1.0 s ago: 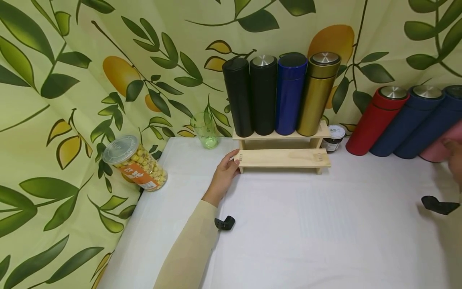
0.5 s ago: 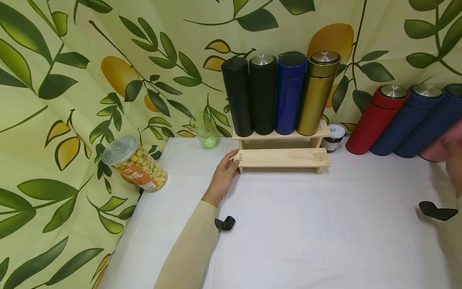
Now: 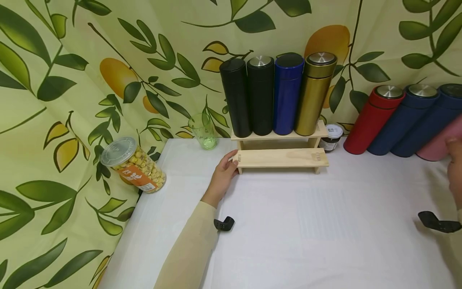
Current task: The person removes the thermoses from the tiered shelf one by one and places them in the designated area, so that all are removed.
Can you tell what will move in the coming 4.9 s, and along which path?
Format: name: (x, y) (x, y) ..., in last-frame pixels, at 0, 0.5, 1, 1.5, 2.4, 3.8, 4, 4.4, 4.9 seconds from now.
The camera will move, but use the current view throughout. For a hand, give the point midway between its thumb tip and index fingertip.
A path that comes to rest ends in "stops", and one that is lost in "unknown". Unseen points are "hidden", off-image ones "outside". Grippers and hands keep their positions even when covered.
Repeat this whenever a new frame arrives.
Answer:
gold thermos: (314, 94) (314, 94) (314, 94) (314, 94) (314, 94) (333, 110) (341, 114) (359, 124) (380, 133)

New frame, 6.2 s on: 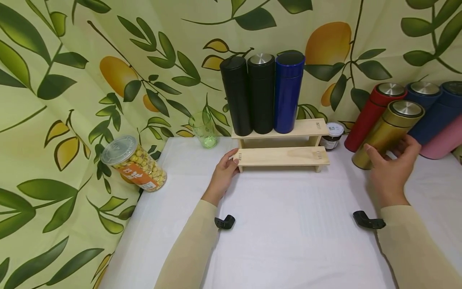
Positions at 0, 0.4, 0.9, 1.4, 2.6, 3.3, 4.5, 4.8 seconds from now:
right hand: (393, 138) (401, 138) (419, 129) (420, 124) (331, 110) (305, 95) (294, 94) (294, 96)

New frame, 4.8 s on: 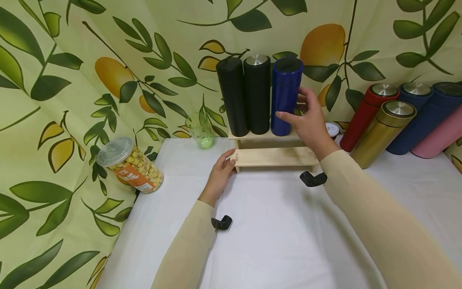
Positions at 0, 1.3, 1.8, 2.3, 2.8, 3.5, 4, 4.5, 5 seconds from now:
glossy royal blue thermos: (285, 96) (330, 122) (360, 133) (400, 130) (426, 131) (422, 141) (415, 143) (413, 138) (412, 137)
right hand: (289, 97) (335, 125) (365, 139) (402, 137) (432, 136) (434, 144) (423, 146) (419, 142) (416, 140)

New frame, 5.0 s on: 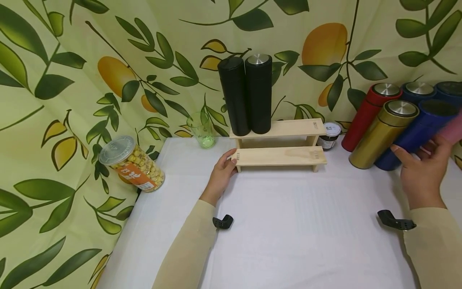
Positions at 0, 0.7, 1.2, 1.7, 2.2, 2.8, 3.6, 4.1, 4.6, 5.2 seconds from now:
right hand: (419, 139) (420, 140) (443, 137) (441, 130) (406, 124) (355, 115) (298, 101) (282, 95) (271, 91) (263, 92)

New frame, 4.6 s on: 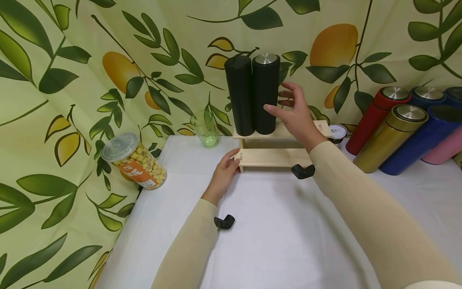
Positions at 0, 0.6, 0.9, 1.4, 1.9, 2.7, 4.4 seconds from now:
black thermos with silver lid: (266, 94) (266, 93) (268, 96) (273, 103) (288, 115) (326, 137) (441, 143)
right hand: (278, 91) (270, 92) (271, 94) (277, 102) (291, 116) (330, 140) outside

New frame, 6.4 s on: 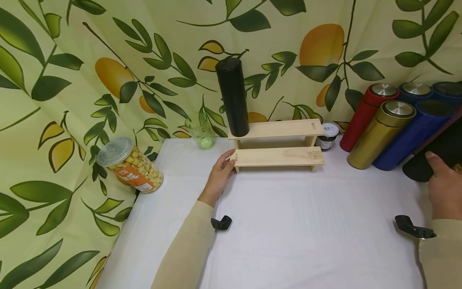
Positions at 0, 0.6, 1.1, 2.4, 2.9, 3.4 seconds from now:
black thermos with silver lid: (438, 153) (432, 146) stops
right hand: (457, 154) (447, 153) (453, 153) (422, 132) (372, 126) (327, 119)

